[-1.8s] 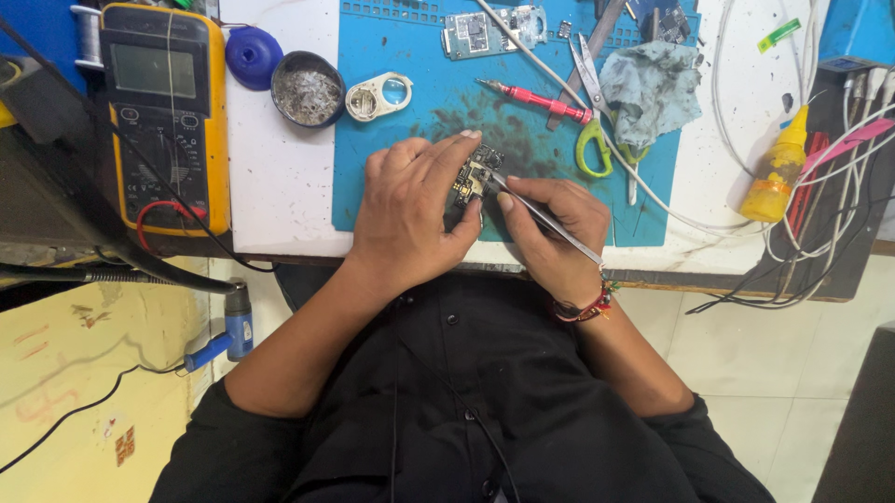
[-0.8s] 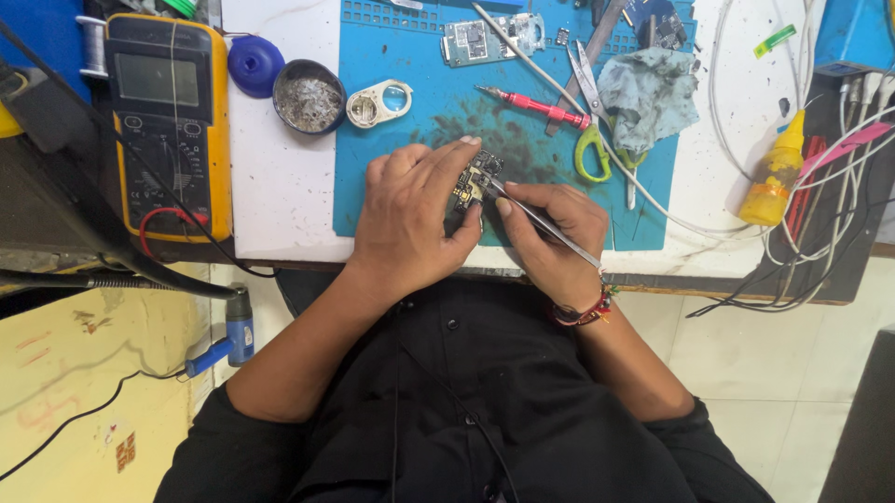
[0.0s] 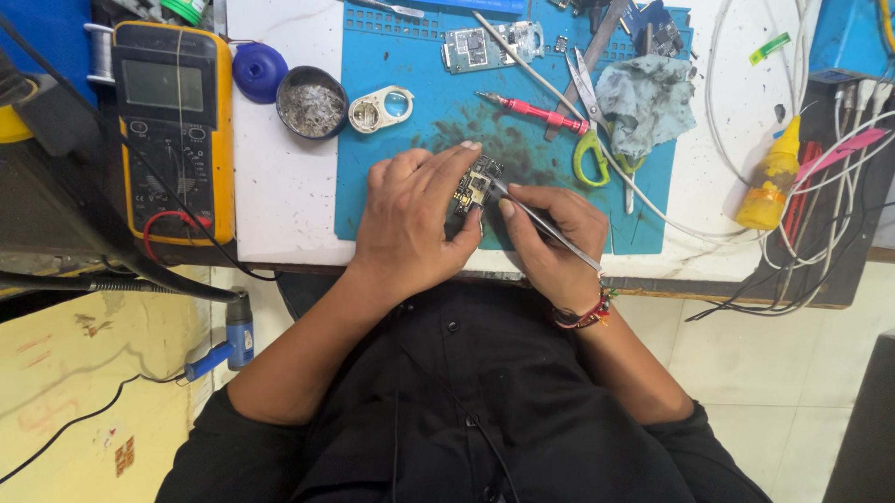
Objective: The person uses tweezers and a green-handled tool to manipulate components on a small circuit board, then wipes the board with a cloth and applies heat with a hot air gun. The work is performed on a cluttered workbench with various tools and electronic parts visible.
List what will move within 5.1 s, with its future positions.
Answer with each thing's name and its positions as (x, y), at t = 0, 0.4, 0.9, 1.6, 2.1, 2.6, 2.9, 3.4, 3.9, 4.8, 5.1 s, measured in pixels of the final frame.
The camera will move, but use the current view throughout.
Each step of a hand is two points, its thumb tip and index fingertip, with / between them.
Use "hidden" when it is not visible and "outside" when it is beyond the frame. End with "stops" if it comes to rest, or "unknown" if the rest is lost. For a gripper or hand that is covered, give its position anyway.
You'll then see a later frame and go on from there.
metal tweezers: (545, 226) (545, 223) (546, 225) (547, 224) (546, 228) (567, 212) (560, 214) (546, 226) stops
left hand: (474, 215)/(475, 146) (475, 215)/(475, 145) (475, 214)/(475, 145) (474, 215)/(475, 146) (475, 215)/(475, 146) (475, 213)/(481, 147) (462, 196)/(468, 142) (468, 201)/(468, 145) stops
right hand: (508, 205)/(514, 190) (506, 206)/(512, 191) (507, 205)/(514, 190) (510, 204)/(516, 191) (511, 205)/(517, 192) (537, 201)/(554, 174) (530, 202)/(538, 177) (514, 209)/(514, 194) stops

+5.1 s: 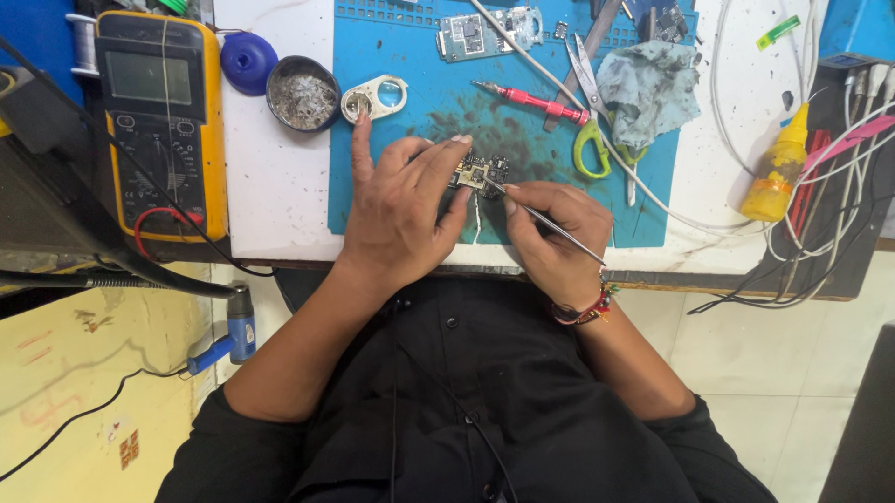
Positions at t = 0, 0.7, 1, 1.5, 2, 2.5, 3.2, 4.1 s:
small black circuit board: (477, 173) (476, 171) (476, 171) (476, 171) (476, 171) (458, 159) stops
metal tweezers: (547, 222) (543, 241) (513, 234) (385, 181) (371, 178) (357, 159) (389, 172) (391, 175)
green-handled soldering iron: hidden hidden hidden hidden outside (502, 152) (541, 225) (539, 228)
left hand: (467, 193)/(465, 138) (483, 219)/(498, 180) (457, 217)/(473, 197) (429, 189)/(427, 175) (420, 182)/(415, 167) (411, 165)/(405, 149) (432, 169)/(425, 160) (434, 171)/(427, 163)
right hand: (514, 201)/(514, 187) (507, 215)/(520, 206) (551, 235)/(557, 212) unknown

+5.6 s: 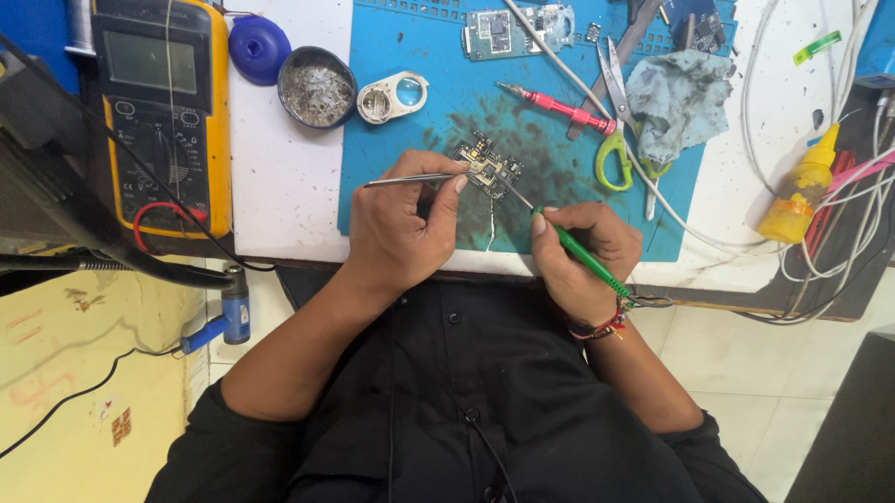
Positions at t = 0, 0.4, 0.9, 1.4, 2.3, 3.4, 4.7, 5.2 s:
metal tweezers: (417, 177) (416, 179) (416, 178) (417, 178) (417, 177) (416, 177) (394, 165) (394, 167)
green-handled soldering iron: (562, 236) (562, 237) (560, 237) (560, 237) (562, 236) (561, 235) (546, 193) (546, 195)
left hand: (461, 178)/(456, 167) (461, 178)/(455, 167) (461, 177)/(456, 166) (461, 176)/(455, 165) (461, 176)/(455, 165) (461, 176)/(455, 166) (448, 167)/(445, 153) (447, 166)/(445, 153)
right hand: (539, 218)/(552, 217) (539, 218)/(551, 218) (537, 218)/(548, 217) (538, 217)/(551, 217) (539, 217)/(551, 217) (538, 217)/(550, 217) (504, 184)/(522, 140) (488, 199)/(532, 141)

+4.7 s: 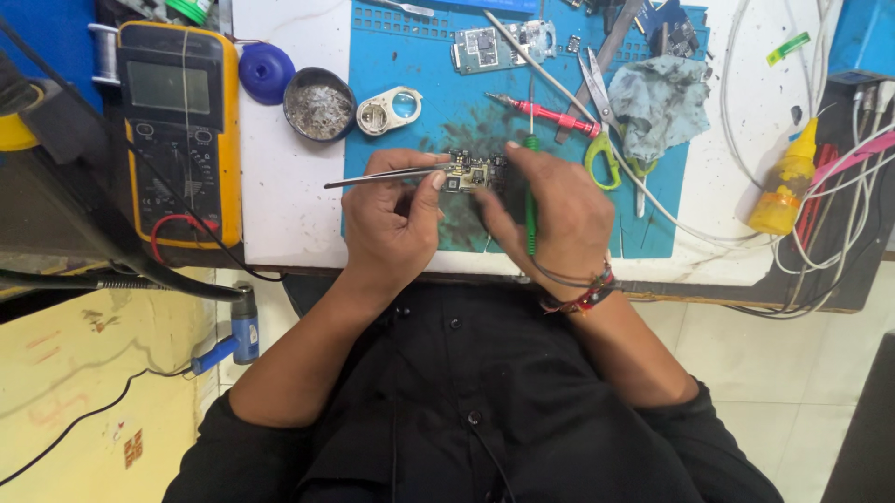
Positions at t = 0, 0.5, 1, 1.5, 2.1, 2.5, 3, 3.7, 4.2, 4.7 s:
metal tweezers: (389, 175) (389, 176) (392, 179) (405, 180) stops
green-handled soldering iron: (531, 196) (531, 197) (536, 217) (541, 242) (535, 238) stops
right hand: (492, 189)/(505, 146) (478, 203)/(514, 147) (501, 200)/(531, 138) (518, 225)/(534, 221) (512, 224)/(525, 219) stops

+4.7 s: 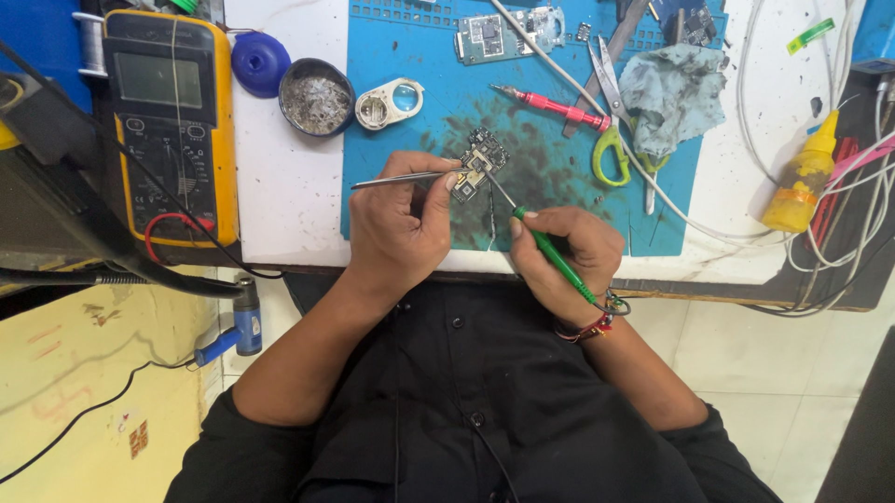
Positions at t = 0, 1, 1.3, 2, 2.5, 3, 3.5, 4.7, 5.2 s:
metal tweezers: (408, 176) (409, 175) (409, 176) (396, 172) (405, 150) (400, 143) (438, 145) (378, 174) (388, 190)
green-handled soldering iron: (541, 242) (542, 238) (540, 240) hidden hidden hidden hidden (522, 199) (694, 233)
left hand: (453, 174)/(447, 163) (452, 172)/(448, 161) (452, 173)/(448, 163) (450, 177)/(445, 168) (444, 176)/(443, 167) (420, 167)/(427, 178) (449, 199)/(467, 192) (414, 165)/(402, 147) (434, 176)/(429, 144)
right hand: (518, 224)/(532, 220) (519, 219)/(532, 217) (517, 221)/(530, 219) (645, 233)/(690, 204) (693, 256)/(751, 228) (705, 266)/(774, 239) (713, 255)/(813, 225) (479, 192)/(502, 158) (688, 265)/(715, 205)

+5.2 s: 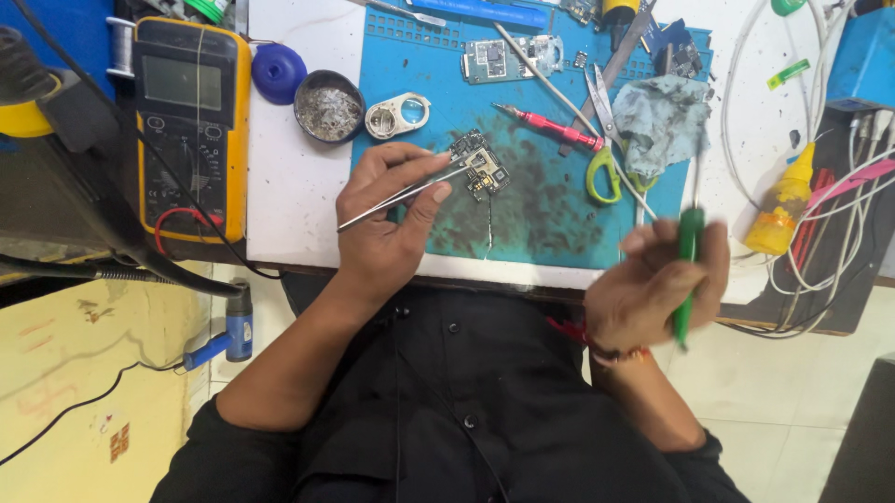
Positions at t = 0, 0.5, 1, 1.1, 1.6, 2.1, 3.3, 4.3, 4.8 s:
green-handled soldering iron: (688, 249) (551, 240) (539, 237) stops
right hand: (683, 278)/(707, 223) (530, 220)/(543, 215) (517, 218)/(530, 216) stops

